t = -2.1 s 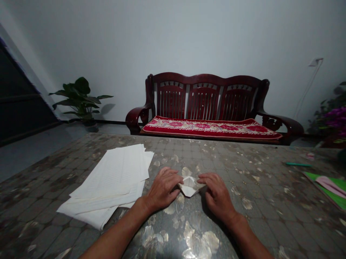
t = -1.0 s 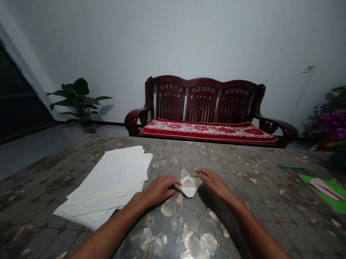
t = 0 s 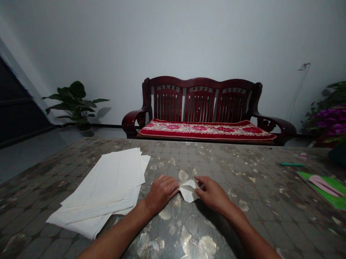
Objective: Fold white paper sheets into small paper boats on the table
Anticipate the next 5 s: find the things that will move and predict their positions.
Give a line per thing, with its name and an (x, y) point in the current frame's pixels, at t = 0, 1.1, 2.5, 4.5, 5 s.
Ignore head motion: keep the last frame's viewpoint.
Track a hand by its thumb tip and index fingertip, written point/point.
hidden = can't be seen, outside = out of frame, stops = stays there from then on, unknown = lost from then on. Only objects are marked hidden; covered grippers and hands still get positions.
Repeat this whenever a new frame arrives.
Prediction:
left hand: (179, 188)/(177, 189) (181, 198)/(181, 197) (169, 203)/(175, 186) (185, 189)/(189, 177) (186, 190)/(189, 176)
right hand: (198, 190)/(193, 181) (195, 200)/(188, 194) (203, 207)/(199, 194) (192, 191)/(190, 193) (197, 190)/(192, 191)

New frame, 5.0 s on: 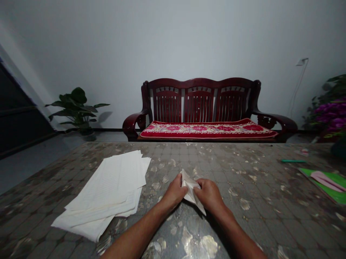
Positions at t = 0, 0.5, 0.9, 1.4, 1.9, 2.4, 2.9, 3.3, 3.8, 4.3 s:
folded white paper boat: (191, 191) (192, 187) (194, 185) (194, 187) (194, 185) (192, 177) (191, 178) (191, 180) (193, 181) (190, 181)
left hand: (187, 191)/(189, 177) (190, 188)/(191, 177) (189, 178)/(190, 177) (189, 172)/(192, 177) (192, 178)/(194, 177) (189, 176)/(188, 173) (181, 183)/(185, 176) (177, 182)/(184, 174) (184, 184)/(186, 185) (183, 183)/(185, 186)
right hand: (197, 190)/(193, 191) (196, 187)/(191, 186) stops

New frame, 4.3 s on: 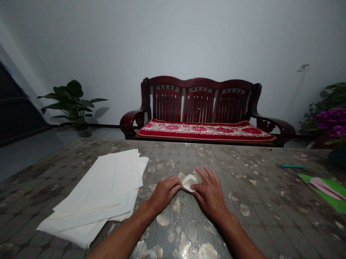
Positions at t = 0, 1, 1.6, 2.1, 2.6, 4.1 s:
folded white paper boat: (189, 183) (189, 186) (190, 186) (189, 184) (190, 185) (193, 190)
left hand: (182, 185)/(184, 189) (178, 188)/(178, 191) (178, 188)/(177, 192) (179, 187)/(179, 188) (188, 190)/(188, 190) (183, 182)/(186, 178)
right hand: (195, 191)/(191, 190) (196, 192)/(198, 192) (198, 191)/(201, 190) (196, 189)/(196, 185) (192, 191)/(191, 190) (206, 183)/(203, 168)

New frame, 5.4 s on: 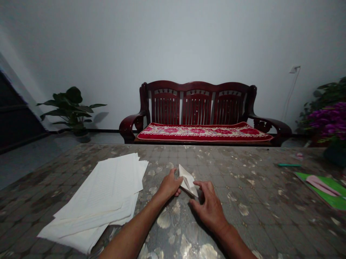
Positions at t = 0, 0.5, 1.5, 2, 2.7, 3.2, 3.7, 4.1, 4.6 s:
folded white paper boat: (188, 182) (188, 181) (247, 170) (248, 171) stops
left hand: (182, 178)/(177, 169) (177, 176)/(173, 170) (175, 185)/(175, 180) (175, 185)/(175, 181) (175, 184)/(176, 180) (174, 190)/(180, 185) (142, 189)/(133, 171) (136, 189)/(133, 177) (121, 190)/(122, 180)
right hand: (195, 201)/(193, 184) (196, 195)/(194, 193) (254, 179)/(252, 179) (255, 181)/(257, 171) (229, 189)/(223, 178) (203, 196)/(197, 191) (203, 197)/(197, 195) (202, 197)/(195, 194) (201, 198)/(194, 194)

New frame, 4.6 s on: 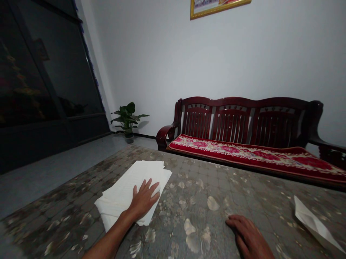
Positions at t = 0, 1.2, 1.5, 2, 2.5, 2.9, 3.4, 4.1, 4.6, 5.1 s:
white lined paper sheet: hidden hidden hidden hidden hidden (141, 187) (145, 186) (164, 183) (166, 184) (169, 181)
left hand: (156, 193)/(157, 184) (148, 188)/(149, 188) (154, 191)/(151, 191) (153, 189)/(152, 188) unknown
right hand: (237, 234)/(226, 224) (238, 236)/(226, 224) (240, 235)/(226, 224) (241, 236)/(226, 224) (238, 234)/(226, 224) (238, 235)/(227, 224) (238, 235)/(226, 223) (238, 236)/(226, 224) (197, 211)/(192, 209) (179, 203)/(174, 189)

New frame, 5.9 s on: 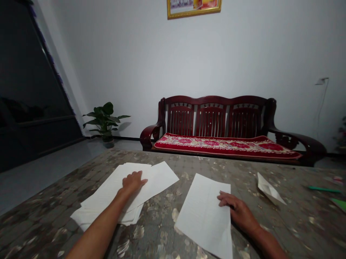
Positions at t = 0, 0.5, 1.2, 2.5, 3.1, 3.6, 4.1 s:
white lined paper sheet: (206, 214) (203, 201) (209, 201) (206, 203) (205, 202) (207, 204) (207, 204)
white lined paper sheet: (150, 183) (149, 183) (152, 181) (135, 189) (142, 180) stops
left hand: (144, 179)/(141, 175) (133, 177)/(131, 180) (181, 204)/(188, 202) (119, 184)/(117, 180) (192, 206)/(195, 191) (190, 209)/(194, 194) (190, 209)/(194, 195)
right hand: (224, 205)/(220, 207) (225, 208)/(219, 206) (224, 207)/(222, 216) (226, 208)/(221, 201) (223, 206)/(222, 196) (270, 194)/(264, 183) (287, 202)/(281, 199)

